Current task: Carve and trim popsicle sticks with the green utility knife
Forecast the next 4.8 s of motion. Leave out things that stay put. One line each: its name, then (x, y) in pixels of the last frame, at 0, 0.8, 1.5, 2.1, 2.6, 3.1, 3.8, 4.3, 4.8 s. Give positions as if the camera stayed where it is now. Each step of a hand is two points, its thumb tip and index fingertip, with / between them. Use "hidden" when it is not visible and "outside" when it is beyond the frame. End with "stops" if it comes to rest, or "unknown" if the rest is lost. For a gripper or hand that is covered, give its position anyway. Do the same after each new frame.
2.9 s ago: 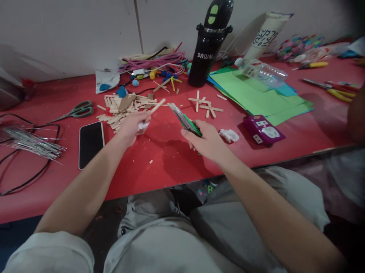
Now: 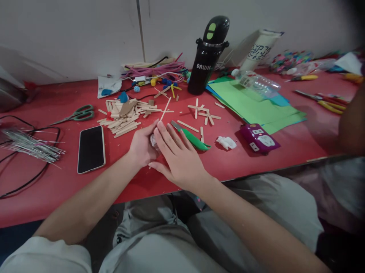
green utility knife: (191, 137) (191, 137) (191, 137) (188, 135) (184, 139) (204, 117) (219, 145) (214, 146) (215, 146)
wooden popsicle stick: (165, 111) (157, 107) (97, 76) (136, 131) (144, 135) (163, 134) (194, 134) stops
crumpled white tissue: (153, 140) (153, 135) (101, 112) hidden hidden hidden hidden hidden hidden
left hand: (160, 122)/(159, 129) (152, 120)/(149, 132) (93, 92)/(95, 109) (129, 132)/(121, 140) (137, 137)/(126, 145) (155, 137)/(143, 146) (190, 133)/(181, 140) stops
right hand: (148, 165)/(152, 133) (155, 164)/(162, 136) (184, 150)/(187, 159) (186, 144)/(193, 135) (180, 142)/(185, 144) (206, 125)/(207, 132) (215, 146)/(218, 147) (214, 150)/(213, 147) (214, 149)/(211, 144)

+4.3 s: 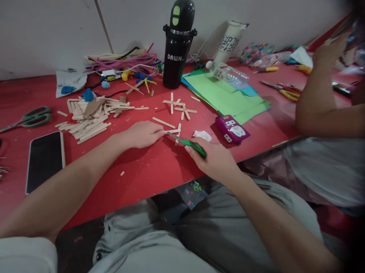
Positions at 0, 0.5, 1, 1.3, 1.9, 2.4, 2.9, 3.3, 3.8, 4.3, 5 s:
green utility knife: (189, 143) (189, 144) (186, 141) (185, 143) (183, 140) stops
right hand: (188, 148)/(189, 144) (188, 147)/(187, 141) (189, 143)/(192, 155) (187, 144)/(178, 143) (186, 141)/(174, 135) (188, 144)/(172, 130) stops

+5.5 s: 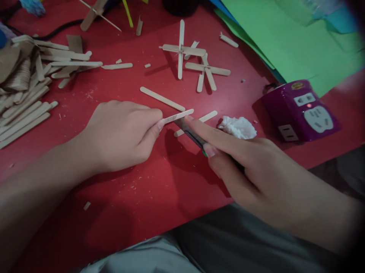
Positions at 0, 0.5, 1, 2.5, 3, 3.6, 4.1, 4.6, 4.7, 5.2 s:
green utility knife: (204, 146) (198, 139) (198, 142) (155, 148) (129, 145) (124, 147) (120, 152) (120, 153) (124, 150) (121, 153)
wooden popsicle stick: (170, 119) (170, 119) (170, 119) (53, 135) (82, 136) (89, 136) stops
left hand: (158, 126)/(145, 136) (158, 125)/(145, 136) (160, 125)/(146, 137) (37, 148)/(13, 179) (70, 149)/(61, 168) (74, 150)/(61, 168) (75, 149)/(66, 167) (77, 150)/(68, 166) stops
right hand: (213, 156)/(186, 118) (209, 149)/(177, 115) (210, 152)/(178, 118) (147, 163)/(141, 155) (122, 155)/(120, 147) (128, 157)/(104, 130) (132, 159)/(96, 135) (132, 162)/(96, 136) (133, 159)/(100, 132) (132, 158)/(96, 134)

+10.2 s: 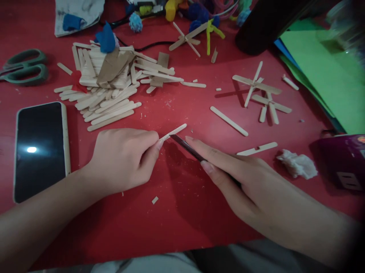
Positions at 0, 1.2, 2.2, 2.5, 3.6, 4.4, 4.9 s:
right hand: (210, 169)/(185, 140) (211, 167)/(187, 139) (211, 167)/(185, 140) (212, 169)/(186, 143) (221, 170)/(195, 150) (233, 176)/(195, 148) (231, 176)/(195, 150)

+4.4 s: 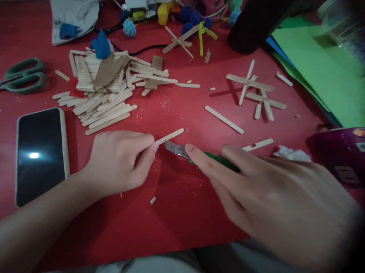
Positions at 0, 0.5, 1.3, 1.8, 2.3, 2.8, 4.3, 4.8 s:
green utility knife: (200, 159) (200, 160) (205, 156) (222, 158) hidden hidden hidden hidden
wooden popsicle stick: (164, 139) (164, 139) (164, 138) (156, 124) (170, 144) (193, 167) (156, 154) (140, 143)
left hand: (152, 147)/(135, 161) (151, 145)/(134, 159) (151, 145)/(134, 159) (144, 135)/(129, 156) (154, 156)/(131, 176) (161, 186)/(151, 199) (141, 154)/(112, 180) (122, 126)/(118, 161)
right hand: (228, 174)/(190, 148) (226, 173)/(190, 150) (227, 170)/(197, 147) (216, 158)/(208, 154) (206, 165)/(199, 142) (183, 189)/(179, 205) unknown

